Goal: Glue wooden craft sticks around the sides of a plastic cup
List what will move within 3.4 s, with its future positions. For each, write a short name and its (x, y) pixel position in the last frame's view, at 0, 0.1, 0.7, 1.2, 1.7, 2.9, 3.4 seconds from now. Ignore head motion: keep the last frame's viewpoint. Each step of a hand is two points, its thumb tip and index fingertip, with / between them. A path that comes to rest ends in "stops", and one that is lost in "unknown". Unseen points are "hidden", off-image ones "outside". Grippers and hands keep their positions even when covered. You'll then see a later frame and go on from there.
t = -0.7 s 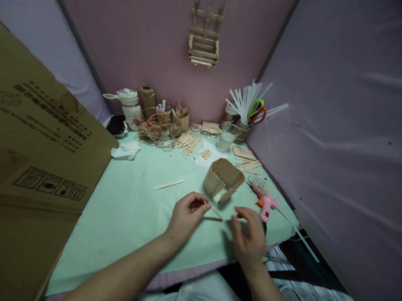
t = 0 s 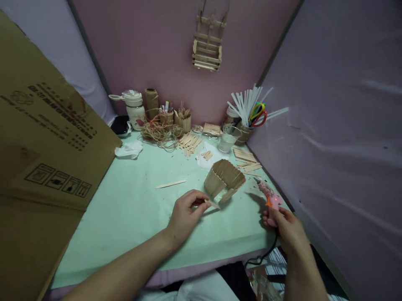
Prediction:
wooden craft stick: (212, 204) (212, 204) (197, 208) stops
pink hot glue gun: (271, 200) (270, 199) (248, 220) (225, 225) (224, 224) (231, 218) (246, 220)
left hand: (209, 203)/(209, 202) (209, 202)/(209, 202) (188, 210)/(189, 209) (186, 214)/(187, 214) stops
right hand: (267, 206)/(269, 210) (268, 206)/(266, 210) (242, 234)/(238, 227) (223, 236)/(218, 233) (222, 234)/(218, 230) (229, 226)/(228, 227) (242, 228)/(238, 228)

